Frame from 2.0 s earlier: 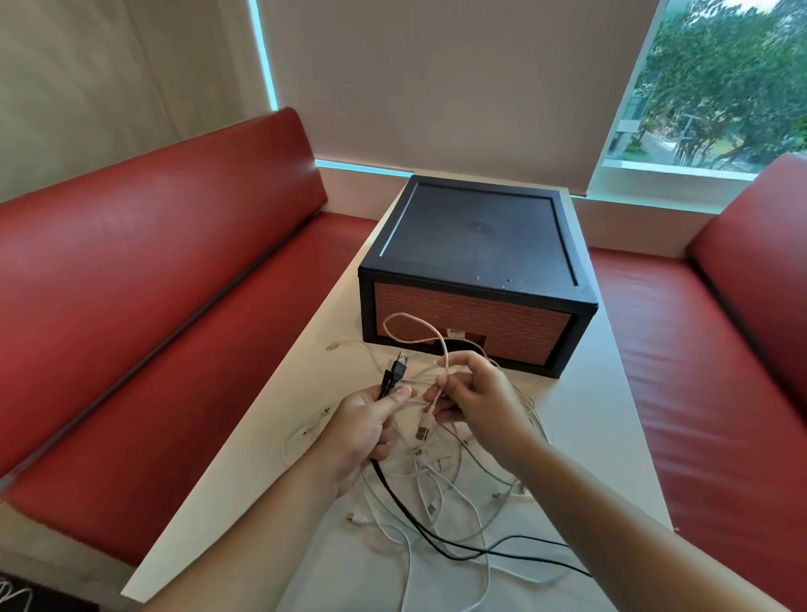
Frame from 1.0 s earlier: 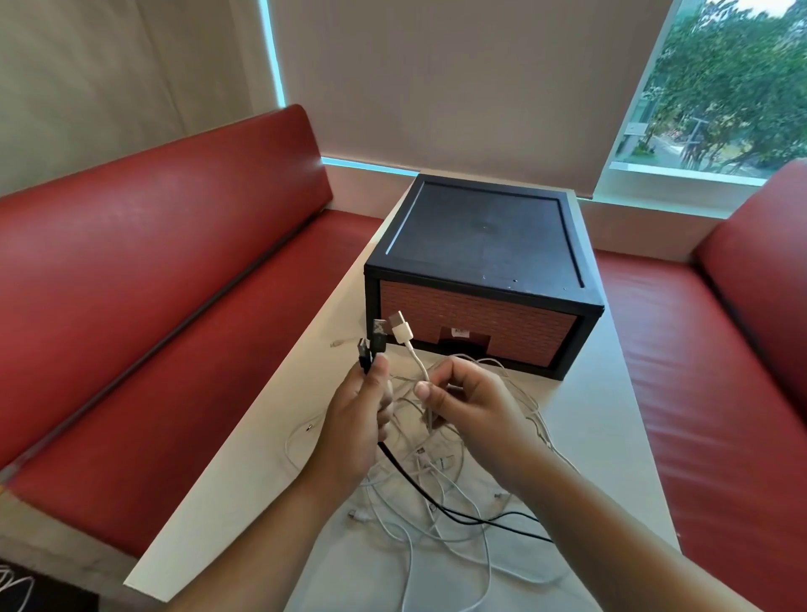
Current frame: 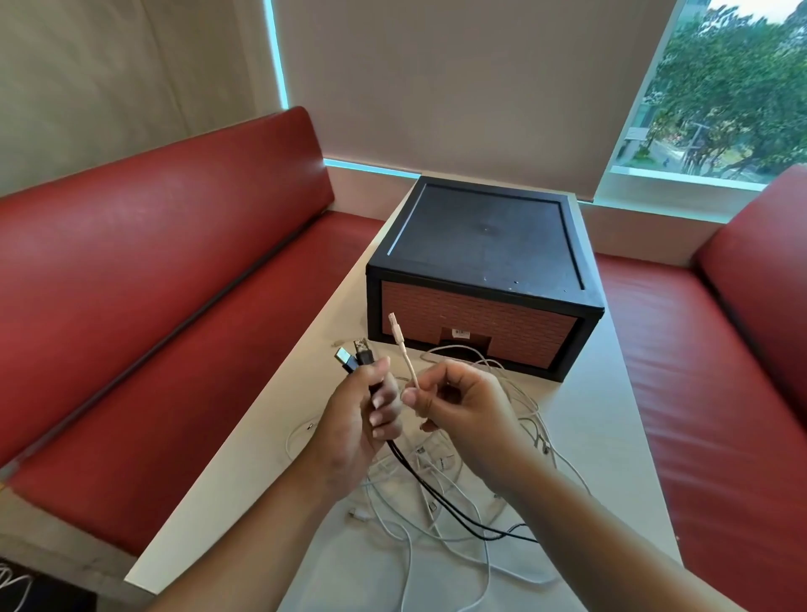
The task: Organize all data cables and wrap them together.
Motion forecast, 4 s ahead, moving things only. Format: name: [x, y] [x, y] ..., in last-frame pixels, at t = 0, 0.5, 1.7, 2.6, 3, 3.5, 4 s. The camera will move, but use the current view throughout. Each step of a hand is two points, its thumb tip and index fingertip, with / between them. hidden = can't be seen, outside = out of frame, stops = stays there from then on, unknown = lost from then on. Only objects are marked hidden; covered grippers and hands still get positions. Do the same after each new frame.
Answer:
bunch of black data cables: [431, 492] [425, 493] [405, 440] [371, 406] [395, 435] [373, 409] [368, 388]
off-white USB cable: [416, 391] [402, 424] [417, 370] [377, 396] [393, 394] [373, 396] [381, 382]
left hand: [398, 361]/[380, 395] [390, 358]/[400, 395] [237, 294]/[264, 323] [254, 286]/[279, 319] [211, 280]/[238, 314] [247, 281]/[274, 313] [190, 271]/[221, 303]
right hand: [399, 400]/[413, 398] [382, 419]/[403, 426] [528, 386]/[526, 397] [392, 408]/[416, 419] [470, 414]/[481, 425] [376, 450]/[391, 419] [460, 411]/[474, 420]

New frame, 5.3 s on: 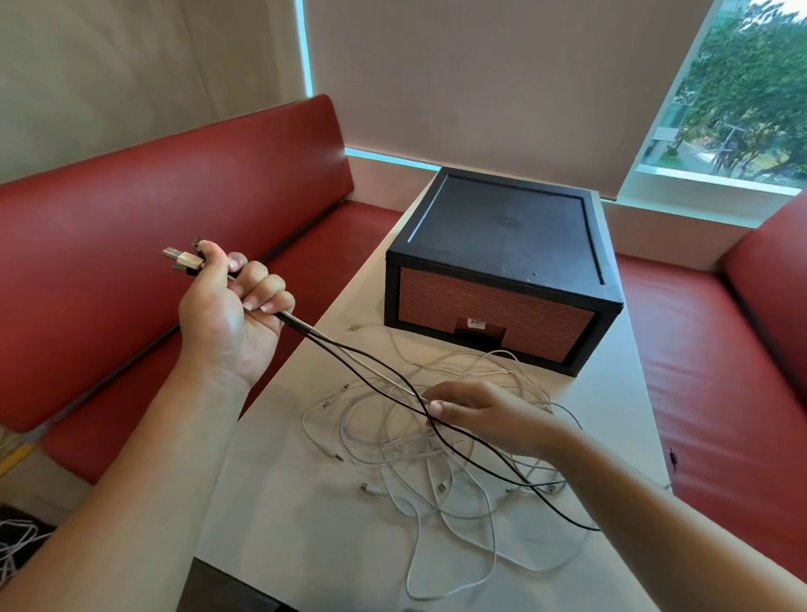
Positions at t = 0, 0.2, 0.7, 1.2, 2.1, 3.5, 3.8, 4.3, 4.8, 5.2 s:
bunch of black data cables: [416, 404] [386, 385] [384, 366] [376, 377] [362, 406] [353, 445] [354, 449] [350, 456] [364, 468] [366, 477]
off-white USB cable: [391, 382] [386, 379] [403, 367] [404, 364] [393, 395] [435, 342] [431, 318] [418, 313] [412, 325] [408, 337]
left hand: [208, 234]/[238, 271] [211, 238]/[240, 273] [166, 244]/[197, 279] [166, 236]/[195, 272] [194, 227]/[218, 266] [381, 270]/[367, 302] [430, 302]/[417, 331] [343, 284]/[340, 312] [288, 274]/[288, 303] [282, 288]/[282, 315]
right hand: [428, 404]/[419, 404] [409, 400]/[408, 414] [507, 408]/[513, 426] [494, 410]/[494, 419] [442, 420]/[441, 424] [460, 348]/[469, 353] [429, 317]/[440, 323] [510, 328]/[493, 325] [582, 386]/[542, 363] [565, 377]/[533, 373]

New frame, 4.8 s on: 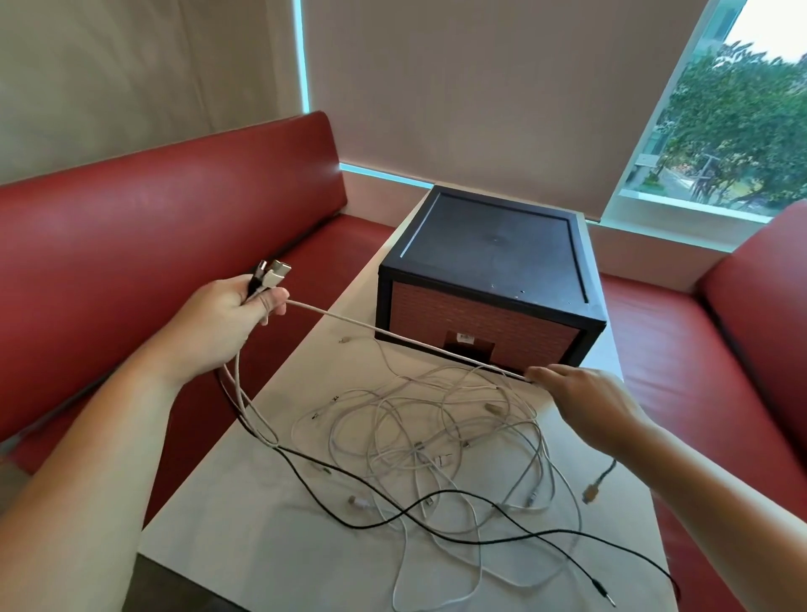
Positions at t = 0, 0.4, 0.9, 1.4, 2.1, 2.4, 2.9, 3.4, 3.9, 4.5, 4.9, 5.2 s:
bunch of black data cables: [353, 480] [355, 489] [349, 496] [378, 516] [383, 481] [377, 477] [373, 478] [367, 476] [368, 479] [372, 482] [371, 446] [317, 358]
off-white USB cable: [403, 338] [400, 350] [382, 376] [430, 403] [430, 369] [425, 360] [423, 360] [412, 352] [413, 344] [416, 350] [365, 415] [321, 429]
left hand: [284, 285]/[283, 314] [277, 299]/[275, 325] [234, 292]/[237, 296] [414, 388]/[420, 402] [377, 355]/[394, 372] [351, 345]/[365, 362] [360, 341]/[363, 359] [338, 329]/[339, 348] [338, 327]/[343, 350] [359, 340]/[361, 361] [320, 238]/[289, 281] [298, 152]/[277, 215]
right hand: [567, 401]/[528, 378] [551, 392]/[520, 388] [526, 412]/[522, 422] [435, 391]/[442, 415] [454, 375]/[456, 402] [474, 376]/[478, 399] [482, 375]/[485, 387] [484, 381]/[488, 387] [486, 370]/[498, 376] [476, 370]/[488, 377] [473, 403]/[466, 361] [277, 381]/[289, 363]

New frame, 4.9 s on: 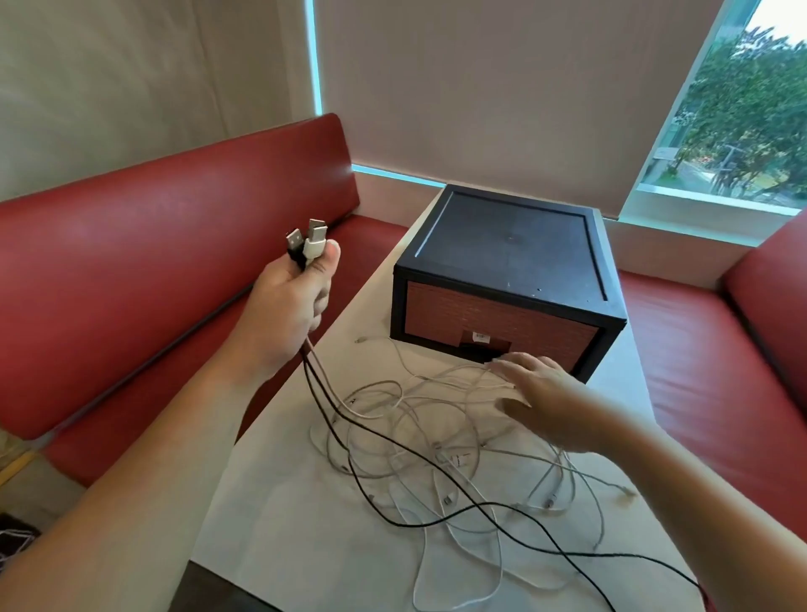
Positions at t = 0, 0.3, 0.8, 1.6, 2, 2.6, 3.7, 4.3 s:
bunch of black data cables: [391, 444] [338, 357] [385, 265] [440, 305] [438, 299] [415, 371] [420, 377] [381, 370]
off-white USB cable: [385, 414] [343, 427] [385, 265] [453, 313] [451, 303] [415, 371] [426, 382] [380, 378]
left hand: [338, 239]/[308, 282] [318, 155]/[299, 217] [238, 115]/[234, 162] [235, 154]/[240, 193] [206, 145]/[217, 187] [223, 197]/[224, 234] [242, 171]/[239, 223] [210, 130]/[206, 176]
right hand: [491, 402]/[483, 360] [299, 380]/[309, 362] [494, 279]/[516, 302] [669, 370]/[687, 374] [680, 351]/[690, 348] [588, 442]/[608, 454] [657, 432]/[644, 418] [383, 429]/[403, 335]

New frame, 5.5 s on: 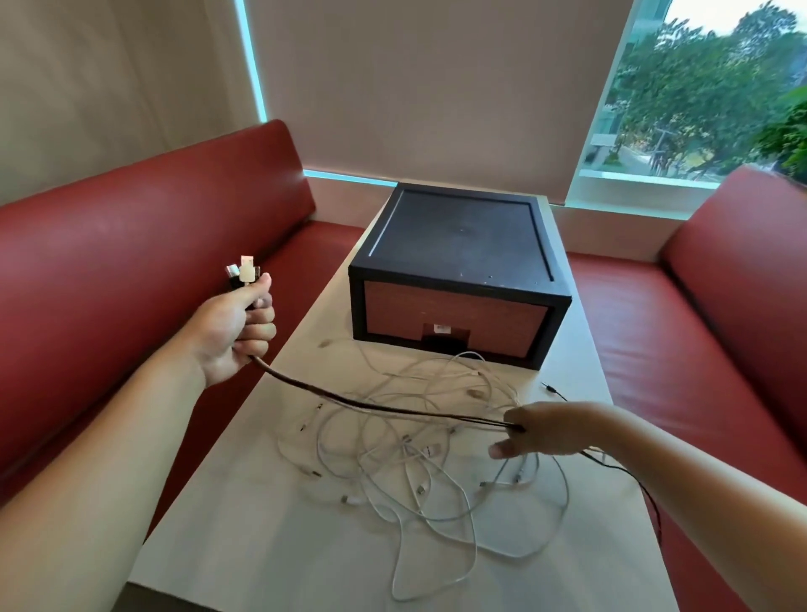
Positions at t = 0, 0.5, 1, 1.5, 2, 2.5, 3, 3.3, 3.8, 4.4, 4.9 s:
bunch of black data cables: [385, 409] [370, 498] [355, 524] [346, 555] [341, 561] [345, 550] [347, 546] [345, 536] [425, 482] [414, 445] [407, 449]
off-white USB cable: [385, 413] [401, 501] [391, 527] [382, 560] [379, 567] [390, 566] [398, 567] [397, 560] [452, 508] [445, 464] [436, 472]
thin white charging cable: [435, 416] [435, 416] [435, 416] [414, 440] [394, 450] [419, 340] [446, 324] [443, 292] [433, 285] [427, 281] [396, 286]
left hand: [271, 275]/[253, 305] [271, 314]/[249, 343] [270, 351]/[250, 383] [285, 382]/[267, 412] [288, 396]/[269, 424] [296, 385]/[278, 414] [293, 385]/[274, 416] [302, 383]/[289, 407] [407, 351]/[405, 332] [367, 313]/[360, 315] [351, 321]/[341, 327]
right hand: [484, 451]/[522, 445] [450, 406]/[454, 408] [435, 401]/[439, 409] [407, 447]/[414, 457] [384, 469]/[395, 474] [418, 327]/[421, 347] [450, 267]/[441, 285] [454, 230]/[441, 252] [453, 215]/[434, 235] [473, 276]/[465, 278] [431, 336]/[442, 339]

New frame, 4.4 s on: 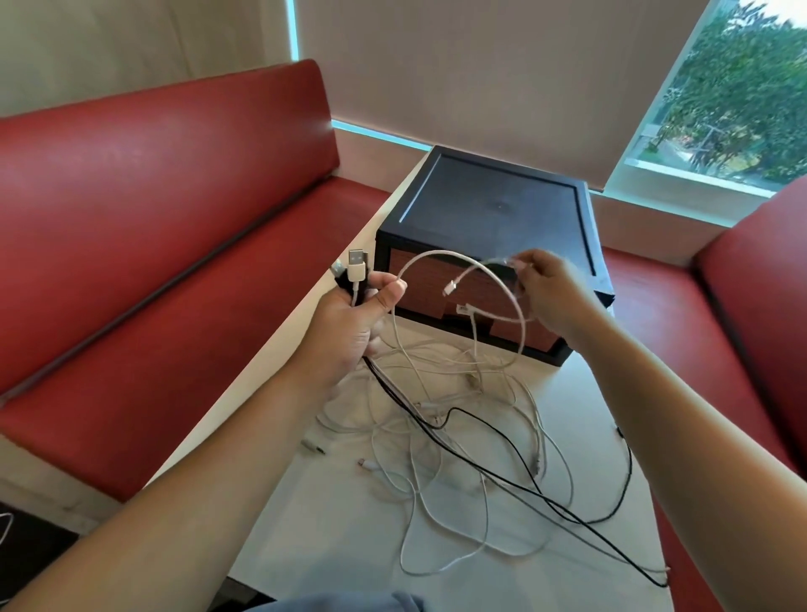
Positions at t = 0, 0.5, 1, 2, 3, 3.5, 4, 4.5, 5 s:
bunch of black data cables: [435, 435] [426, 438] [437, 442] [433, 444] [449, 450] [451, 452] [451, 458] [418, 405] [413, 396]
off-white USB cable: [467, 461] [455, 467] [460, 470] [463, 459] [461, 460] [463, 462] [464, 466] [418, 398] [411, 386]
thin white charging cable: [467, 259] [436, 261] [441, 253] [442, 368] [431, 361] [417, 359] stops
left hand: [400, 286]/[393, 288] [380, 292]/[370, 297] [404, 289]/[399, 298] [375, 309]/[389, 310] [430, 327]/[437, 318] [427, 331]/[439, 332] [423, 332]/[445, 331] [388, 302]/[424, 315] [368, 292]/[396, 323]
right hand: [516, 260]/[506, 261] [470, 322]/[483, 327] [395, 374]/[394, 371] [463, 369]/[458, 380] [420, 356]/[414, 348] [415, 364]/[416, 365] [413, 362]/[410, 366] [415, 359]/[420, 374] [415, 362]/[436, 407]

